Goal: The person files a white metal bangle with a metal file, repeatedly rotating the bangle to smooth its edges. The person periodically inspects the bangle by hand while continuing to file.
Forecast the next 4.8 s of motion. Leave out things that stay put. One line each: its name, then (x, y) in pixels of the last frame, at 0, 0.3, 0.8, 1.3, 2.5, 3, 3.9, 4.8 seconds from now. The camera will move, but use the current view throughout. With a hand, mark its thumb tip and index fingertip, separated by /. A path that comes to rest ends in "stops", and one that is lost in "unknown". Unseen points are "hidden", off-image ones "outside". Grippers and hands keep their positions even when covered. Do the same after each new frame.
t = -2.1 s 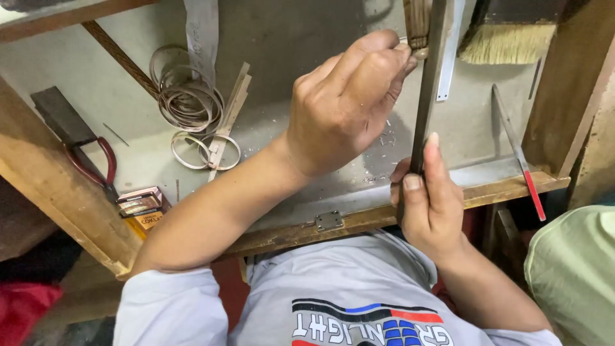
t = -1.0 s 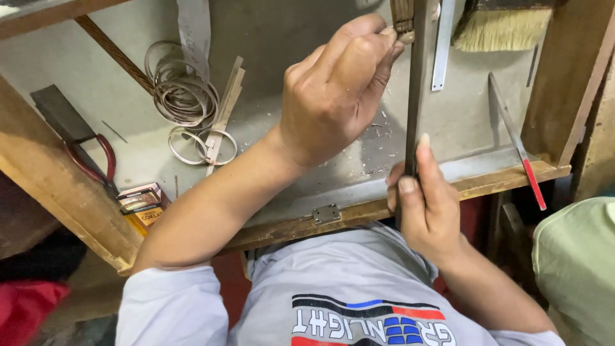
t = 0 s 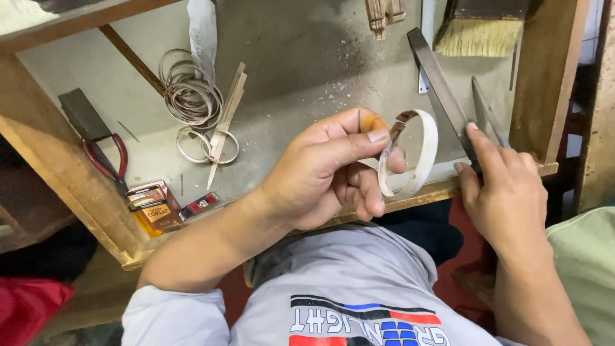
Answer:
white metal bangle: (408, 155) (423, 179) (400, 193) (394, 194) (388, 193) (389, 191) (393, 190) (386, 191)
left hand: (381, 140)/(381, 145) (396, 187)/(394, 172) (383, 209)/(400, 203) (380, 211)/(396, 204) (376, 208)/(394, 203) (378, 219)/(398, 206) (380, 213)/(400, 204) (373, 205)/(392, 198)
right hand: (464, 167)/(473, 127) (461, 207)/(472, 158) (427, 208)/(431, 191) (425, 211)/(428, 191) (421, 213)/(420, 191) (419, 209)/(421, 195) (426, 208)/(425, 190) (411, 204)/(412, 188)

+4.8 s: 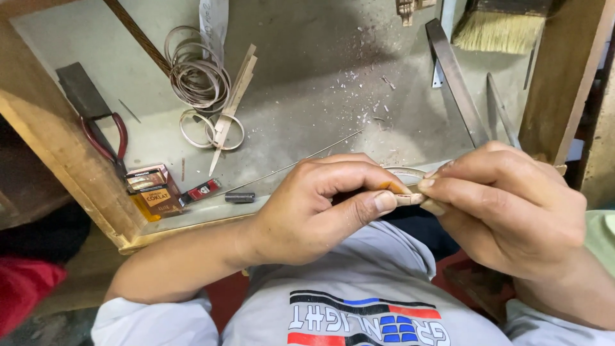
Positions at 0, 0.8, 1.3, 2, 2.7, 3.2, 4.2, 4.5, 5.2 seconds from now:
white metal bangle: (404, 186) (397, 195) (396, 195) (407, 215) (399, 205) (409, 221) stops
left hand: (392, 200)/(410, 194) (378, 175)/(389, 165) (384, 184)/(407, 188) (390, 196)/(407, 211) (392, 190)/(408, 200) (392, 202)/(413, 211) (399, 201)/(414, 214) (398, 201)/(414, 212) (390, 199)/(406, 216)
right hand: (428, 201)/(429, 184) (422, 181)/(414, 165) (423, 171)/(409, 152) (435, 186)/(420, 171) (429, 187)/(411, 169) (430, 190)/(421, 183) (428, 195)/(426, 185) (427, 194)/(430, 184) (425, 188)/(419, 181)

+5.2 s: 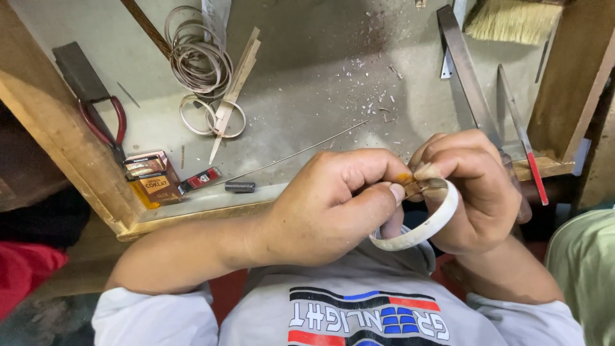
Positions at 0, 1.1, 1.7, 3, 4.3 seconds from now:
white metal bangle: (414, 213) (412, 207) (409, 205) (405, 191) (403, 193)
left hand: (396, 191)/(412, 209) (401, 191)/(413, 208) (403, 198)/(417, 198) (396, 203)/(409, 202) (399, 206)/(407, 207)
right hand: (433, 180)/(426, 174) (447, 187)/(428, 171) (443, 184)/(431, 164) (426, 213)/(431, 197) (423, 214)/(423, 198)

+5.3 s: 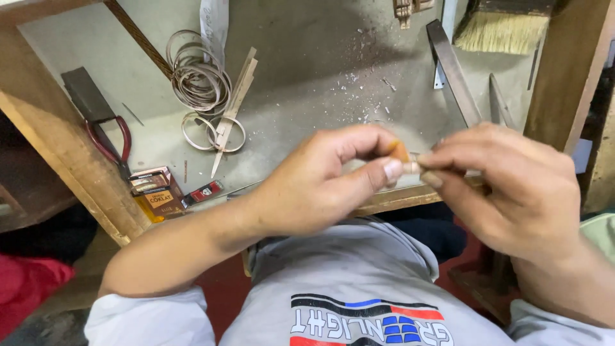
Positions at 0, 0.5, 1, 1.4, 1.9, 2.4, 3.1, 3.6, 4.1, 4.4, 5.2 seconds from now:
white metal bangle: (406, 168) (399, 29) (407, 15) (407, 13) (406, 15) (408, 15) stops
large flat metal file with wooden handle: (468, 111) (468, 111) (494, 87) (414, 97) (412, 39) (413, 26) (412, 26) (414, 23) (415, 23) (414, 54) (415, 117)
left hand: (399, 165)/(404, 176) (383, 40)/(384, 28) (392, 31)/(383, 33) (393, 32)/(385, 27) (393, 36)/(384, 30) (390, 37)/(387, 29) (391, 37)/(385, 29) (391, 38)/(386, 30) (392, 37)/(387, 29) (391, 34)/(387, 33) (394, 35)/(387, 34)
right hand: (425, 167)/(426, 162) (434, 19)/(438, 8) (475, 176)/(501, 131) (412, 179)/(426, 137) (409, 113)/(425, 64) (411, 89)/(430, 35) (409, 100)/(427, 48) (408, 91)/(428, 35) (408, 87)/(430, 29) (408, 134)/(423, 88) (416, 189)/(426, 147)

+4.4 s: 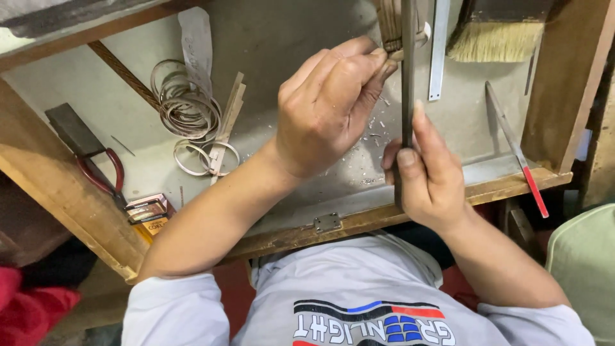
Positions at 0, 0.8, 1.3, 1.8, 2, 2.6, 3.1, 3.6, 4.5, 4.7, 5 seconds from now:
white metal bangle: (404, 43) (404, 46) (404, 155) (428, 234) (421, 236) (417, 233) (416, 233) (413, 232) (408, 227) (406, 225) (404, 224)
large flat metal file with wooden handle: (407, 82) (412, 139) (476, 120) (480, 138) stops
left hand: (383, 68)/(378, 65) (386, 69)/(378, 67) (386, 167)/(384, 148) (417, 258)/(425, 246) (410, 258)/(419, 250) (408, 261)/(423, 255) (407, 262)/(425, 257) (404, 259)/(422, 254) (401, 258)/(417, 244) (399, 256)/(416, 243) (398, 248)/(412, 236)
right hand: (406, 156)/(419, 111) (417, 208)/(425, 166) (476, 171)/(494, 129) (457, 249)/(457, 227) (444, 253)/(451, 234) (446, 251)/(449, 235) (446, 248)/(445, 237) (444, 249)/(442, 236) (437, 241)/(434, 229) (436, 237)/(431, 226) (433, 235)/(429, 221)

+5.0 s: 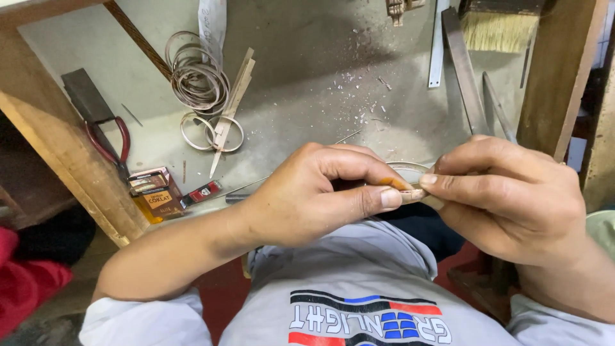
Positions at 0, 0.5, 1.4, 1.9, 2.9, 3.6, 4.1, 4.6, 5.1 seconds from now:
white metal bangle: (404, 183) (403, 177) (403, 182) (410, 195) (408, 206) (405, 203) (407, 198) (397, 187) (355, 184)
left hand: (398, 198)/(411, 191) (393, 181)/(408, 176) (386, 174)/(406, 189) (392, 179)/(404, 202) (391, 189)/(402, 208) (388, 188)/(402, 202) (387, 187)/(391, 177) (376, 181)/(372, 169) (339, 180)/(344, 169)
right hand: (431, 196)/(427, 183) (429, 184)/(430, 172) (423, 154)/(413, 137) (432, 160)/(417, 148) (437, 182)/(417, 159) (429, 176)/(413, 160) (412, 168)/(402, 156) (397, 159)/(385, 150) (358, 159)/(352, 146)

